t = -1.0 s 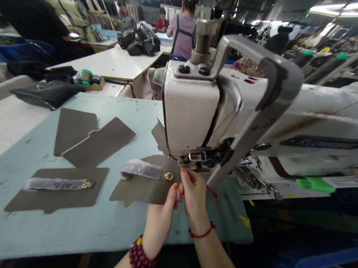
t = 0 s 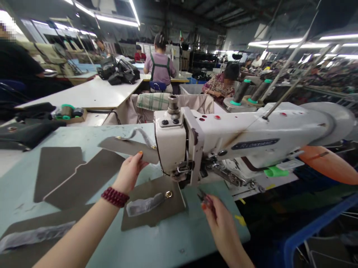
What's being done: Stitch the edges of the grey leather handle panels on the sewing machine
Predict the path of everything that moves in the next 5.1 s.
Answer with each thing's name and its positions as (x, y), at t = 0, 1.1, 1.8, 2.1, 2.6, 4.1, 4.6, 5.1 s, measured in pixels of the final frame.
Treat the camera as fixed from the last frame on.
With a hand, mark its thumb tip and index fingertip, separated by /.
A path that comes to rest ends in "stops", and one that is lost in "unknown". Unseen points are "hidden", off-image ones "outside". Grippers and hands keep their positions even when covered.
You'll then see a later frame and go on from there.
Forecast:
grey leather panel with wrapped handle: (154, 203) (153, 202) (138, 202) (138, 201) (142, 197) (135, 194) (138, 188) (148, 194)
left hand: (140, 153)/(142, 162) (150, 239)/(153, 218) (165, 200)/(168, 183) (164, 195)/(166, 181) (167, 193)/(163, 185) unknown
right hand: (206, 203)/(202, 199) (195, 194)/(190, 194) (176, 193)/(174, 207) (177, 189)/(173, 204) (177, 191)/(170, 200) (177, 189)/(172, 207) (175, 182)/(171, 198) (174, 182)/(176, 202)

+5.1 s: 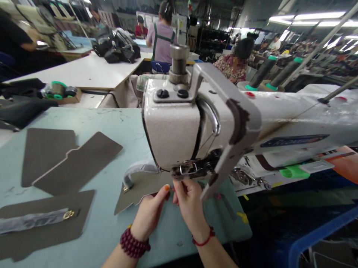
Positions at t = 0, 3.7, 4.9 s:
grey leather panel with wrapped handle: (144, 189) (167, 228) (170, 226)
left hand: (168, 186)/(173, 192) (178, 173)/(179, 169) (172, 191)/(173, 184)
right hand: (175, 177)/(176, 198) (174, 180)/(178, 195) (180, 200)/(178, 215)

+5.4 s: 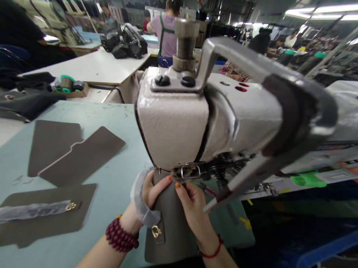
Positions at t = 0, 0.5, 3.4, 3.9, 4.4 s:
grey leather panel with wrapped handle: (169, 216) (164, 208) (165, 198) stops

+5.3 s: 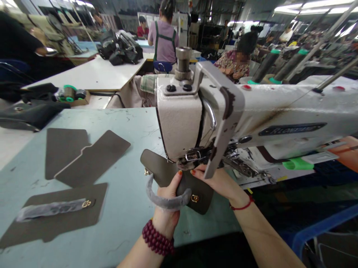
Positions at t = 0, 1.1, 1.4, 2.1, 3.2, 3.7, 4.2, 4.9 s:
grey leather panel with wrapped handle: (176, 181) (172, 184) (166, 179) (168, 182) (158, 170) (158, 167) (156, 174) (144, 184)
left hand: (182, 173)/(177, 167) (178, 167)/(175, 155) (160, 164)/(157, 159) (180, 190)/(183, 203) (174, 170)/(170, 184) unknown
right hand: (192, 171)/(193, 181) (183, 178)/(181, 186) (183, 182)/(181, 194) (188, 187)/(187, 199) (181, 170)/(178, 181) (182, 177)/(178, 187) (179, 172)/(179, 190) (181, 173)/(188, 188)

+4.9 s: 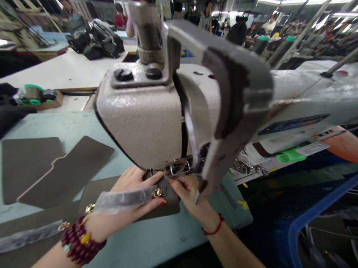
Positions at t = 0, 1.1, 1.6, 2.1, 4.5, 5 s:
grey leather panel with wrapped handle: (130, 198) (126, 197) (132, 189) (140, 175) (130, 212) (135, 219)
right hand: (173, 180)/(181, 195) (177, 189)/(172, 206) (176, 177)/(167, 194) (172, 172)/(164, 187) (163, 176)/(154, 189) (160, 177)/(158, 195)

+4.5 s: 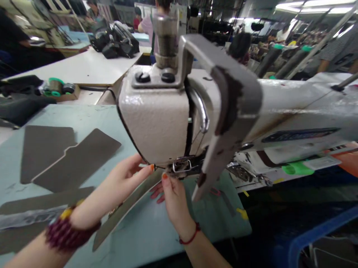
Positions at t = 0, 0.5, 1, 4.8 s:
grey leather panel with wrapped handle: (130, 205) (134, 213) (171, 223) (137, 183)
plain grey leather panel: (78, 162) (78, 162) (78, 162) (55, 158)
right hand: (164, 174)/(154, 187) (161, 175)/(157, 192) (171, 180)/(180, 192) unknown

